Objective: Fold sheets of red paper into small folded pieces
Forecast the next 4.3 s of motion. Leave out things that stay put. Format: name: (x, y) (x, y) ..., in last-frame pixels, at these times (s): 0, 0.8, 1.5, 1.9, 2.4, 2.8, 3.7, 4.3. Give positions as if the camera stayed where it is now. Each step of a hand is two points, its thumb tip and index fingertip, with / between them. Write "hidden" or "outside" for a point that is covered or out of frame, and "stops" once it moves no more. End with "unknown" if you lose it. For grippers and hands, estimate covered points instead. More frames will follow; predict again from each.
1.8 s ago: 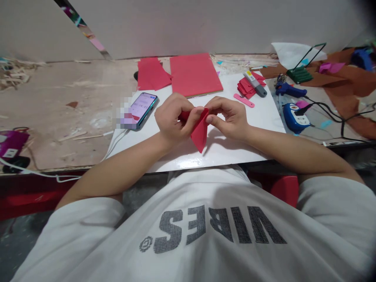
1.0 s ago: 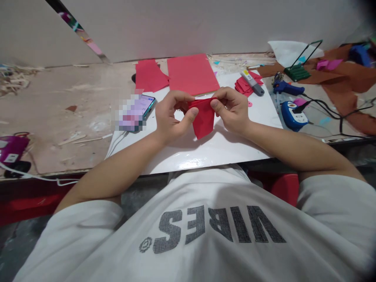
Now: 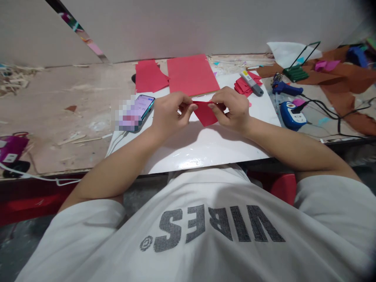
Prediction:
folded red paper sheet: (205, 113) (203, 118) (206, 112) (204, 114) (203, 117) (204, 115) (201, 116) (197, 120)
left hand: (197, 104)/(188, 106) (200, 113)/(195, 114) (200, 114)/(190, 114) (202, 122)/(191, 112) (195, 127)/(196, 106) (199, 117)/(197, 105) (196, 119)/(197, 110) (200, 109)/(194, 112)
right hand: (207, 109)/(204, 106) (211, 110)/(205, 111) (208, 106)/(203, 105) (206, 109)/(206, 101) (207, 106)/(209, 100) (206, 104)/(209, 99) (206, 106)/(208, 102) (203, 115)/(202, 110)

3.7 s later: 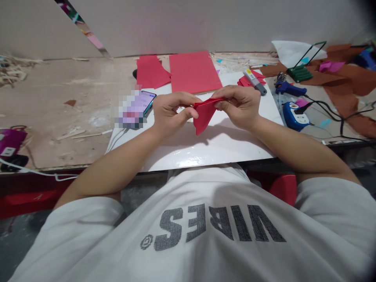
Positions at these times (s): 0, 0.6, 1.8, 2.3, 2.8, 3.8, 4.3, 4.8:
folded red paper sheet: (204, 114) (200, 118) (201, 127) (203, 127) (202, 130) (202, 131) (202, 131) (207, 119)
left hand: (199, 116)/(200, 107) (203, 107)/(197, 110) (203, 115)/(201, 113) (200, 114)/(207, 111) (201, 116)/(205, 116) (206, 120)/(210, 116) (207, 122)/(210, 112) (193, 109)/(193, 106)
right hand: (209, 104)/(210, 100) (206, 113)/(205, 108) (211, 128)/(207, 119) (212, 124)/(208, 115) (215, 133)/(207, 117) (214, 134)/(205, 118) (213, 128)/(211, 119) (219, 111)/(217, 108)

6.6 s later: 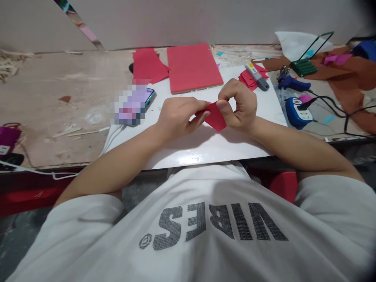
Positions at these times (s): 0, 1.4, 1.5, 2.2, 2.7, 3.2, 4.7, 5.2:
folded red paper sheet: (214, 115) (187, 76) (189, 78) (225, 96) (210, 80) (208, 85) (198, 95) (200, 101)
left hand: (207, 114)/(207, 112) (159, 62)/(167, 82) (163, 64)/(172, 84) (221, 103)/(208, 80) (209, 98)/(198, 86) (205, 84)/(198, 97) (196, 91)/(187, 95) (207, 102)/(197, 99)
right hand: (218, 104)/(216, 105) (224, 73)/(220, 90) (219, 81)/(210, 90) (200, 99)/(202, 115) (237, 63)/(215, 66) (204, 82)/(211, 95) (206, 89)/(212, 96) (209, 85)/(213, 93)

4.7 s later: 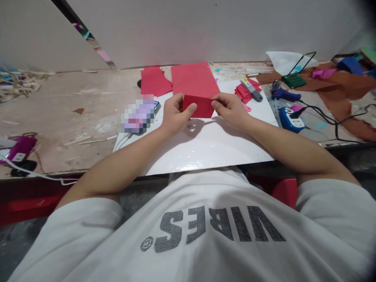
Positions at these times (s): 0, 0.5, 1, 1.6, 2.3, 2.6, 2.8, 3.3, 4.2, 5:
folded red paper sheet: (199, 106) (200, 111) (200, 110) (203, 115) (204, 111) (204, 110) (202, 108) (204, 108) (207, 116) (202, 96)
left hand: (197, 103)/(188, 106) (206, 112)/(197, 109) (204, 107)/(193, 109) (206, 112)/(202, 113) (205, 111)/(203, 109) (203, 109)/(201, 112) (198, 107)/(197, 109) (197, 110)/(196, 107) (201, 115)/(204, 115) (202, 104)/(194, 102)
right hand: (205, 101)/(211, 107) (208, 97)/(211, 104) (206, 96)/(209, 103) (208, 106)/(207, 110) (206, 108)/(206, 112) (207, 109)/(205, 111) (208, 106)/(206, 107) (214, 106)/(211, 104) (209, 116)/(209, 114) (203, 101)/(210, 106)

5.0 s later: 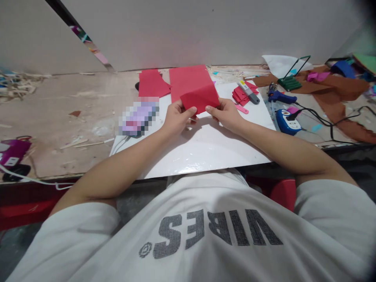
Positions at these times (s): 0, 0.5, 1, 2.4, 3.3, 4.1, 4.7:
folded red paper sheet: (200, 99) (204, 104) (210, 102) (196, 103) (194, 114) stops
left hand: (200, 107)/(192, 105) (213, 124)/(200, 130) (209, 124)/(197, 98) (193, 106)/(188, 94) (188, 124)/(192, 121) (205, 126)/(200, 125) (204, 126)/(201, 124)
right hand: (201, 104)/(208, 109) (201, 115)/(206, 130) (212, 87)/(225, 109) (203, 107)/(208, 90) (206, 111)/(206, 106) (204, 100)/(207, 95) (207, 108)/(210, 107)

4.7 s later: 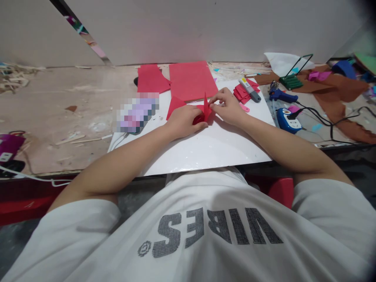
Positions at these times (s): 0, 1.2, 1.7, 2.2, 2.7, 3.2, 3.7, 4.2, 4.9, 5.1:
left hand: (205, 124)/(201, 122) (200, 136)/(207, 127) (201, 137)/(208, 126) (201, 137)/(208, 127) (197, 120)/(197, 113) (199, 115)/(196, 118) (196, 114)/(195, 116) (213, 147)/(215, 125) (209, 149)/(211, 124) (208, 149)/(212, 124)

